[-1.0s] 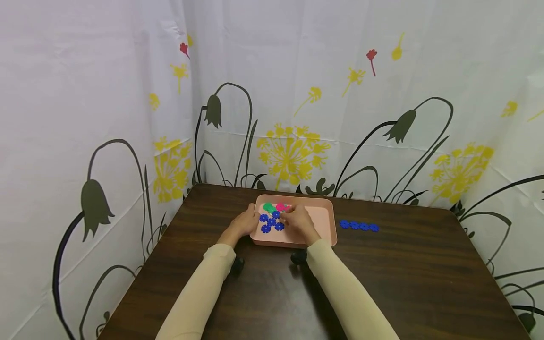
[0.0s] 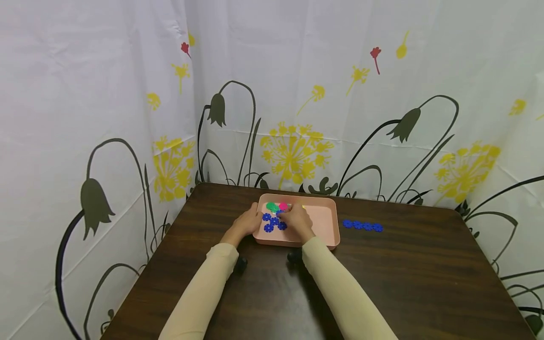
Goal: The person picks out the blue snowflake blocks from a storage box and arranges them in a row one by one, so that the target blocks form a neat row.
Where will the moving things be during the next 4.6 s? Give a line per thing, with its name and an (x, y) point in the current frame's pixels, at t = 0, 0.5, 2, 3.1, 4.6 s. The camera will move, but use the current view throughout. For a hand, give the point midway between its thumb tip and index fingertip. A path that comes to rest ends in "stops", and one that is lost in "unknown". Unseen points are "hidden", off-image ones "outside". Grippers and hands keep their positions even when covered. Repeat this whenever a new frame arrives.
blue snowflake block: (280, 213) (281, 215) (300, 214) (336, 217) (389, 226)
right hand: (272, 216) (275, 214) (293, 214) (329, 216) (379, 226)

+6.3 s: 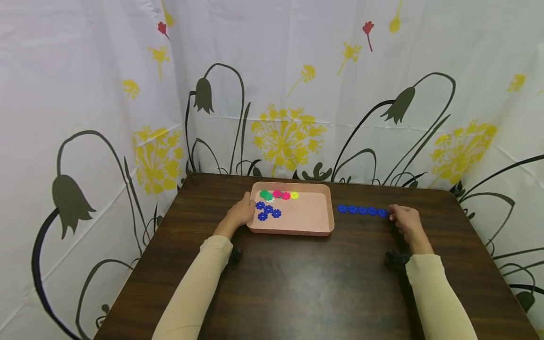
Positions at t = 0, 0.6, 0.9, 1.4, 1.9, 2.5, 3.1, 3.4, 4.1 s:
right hand: (374, 208) (338, 197) (312, 195) (277, 206) (267, 211) (267, 214) (269, 212) (269, 212) (276, 211)

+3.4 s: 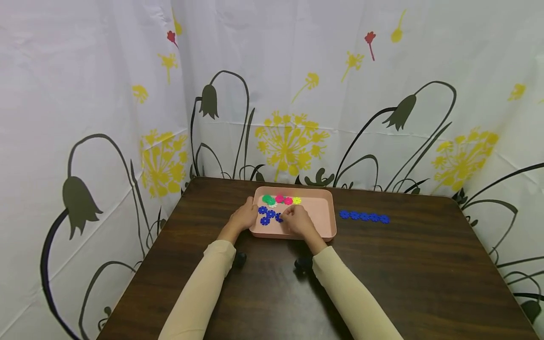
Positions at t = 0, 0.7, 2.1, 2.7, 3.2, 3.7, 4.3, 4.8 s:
blue snowflake block: (279, 217) (287, 216) (349, 212) (373, 210) (389, 210) (398, 217) (393, 218) (392, 220)
right hand: (272, 216) (279, 215) (343, 213) (367, 211) (382, 210) (388, 220) stops

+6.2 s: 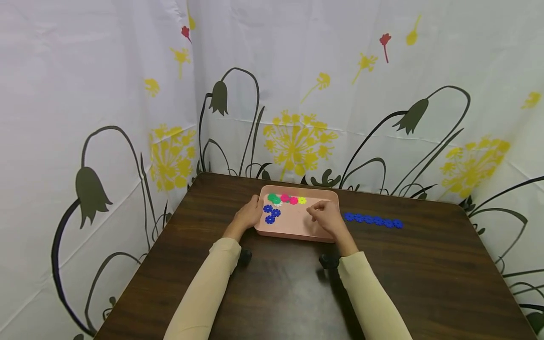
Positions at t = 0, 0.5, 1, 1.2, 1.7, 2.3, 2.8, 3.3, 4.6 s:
blue snowflake block: (269, 220) (269, 220) (269, 220) (266, 221) (266, 222) (268, 217) (282, 211) (305, 209) (402, 210)
right hand: (298, 210) (277, 218) (262, 220) (261, 220) (259, 222) (264, 219) (277, 212) (300, 208) (393, 210)

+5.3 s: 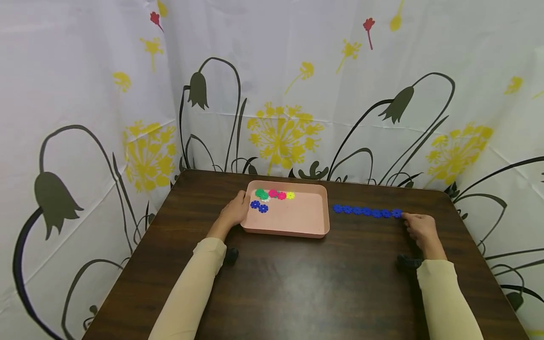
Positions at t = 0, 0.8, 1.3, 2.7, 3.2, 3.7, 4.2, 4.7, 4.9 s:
right hand: (387, 215) (388, 215) (359, 201) (267, 211) (255, 210) (253, 207) (257, 209) stops

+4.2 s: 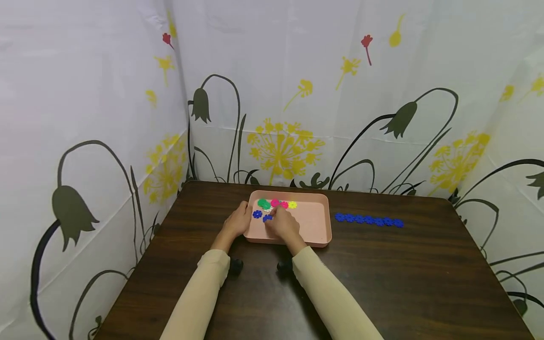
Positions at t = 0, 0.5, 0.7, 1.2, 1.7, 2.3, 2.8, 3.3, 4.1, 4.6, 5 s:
blue snowflake block: (267, 218) (267, 222) (267, 222) (269, 226) (287, 218) (300, 222) (329, 225) (358, 222) (407, 219) (411, 225) (409, 226)
right hand: (259, 220) (260, 221) (260, 222) (262, 226) (280, 218) (294, 223) (322, 225) (351, 224) (398, 220) (400, 228) (400, 229)

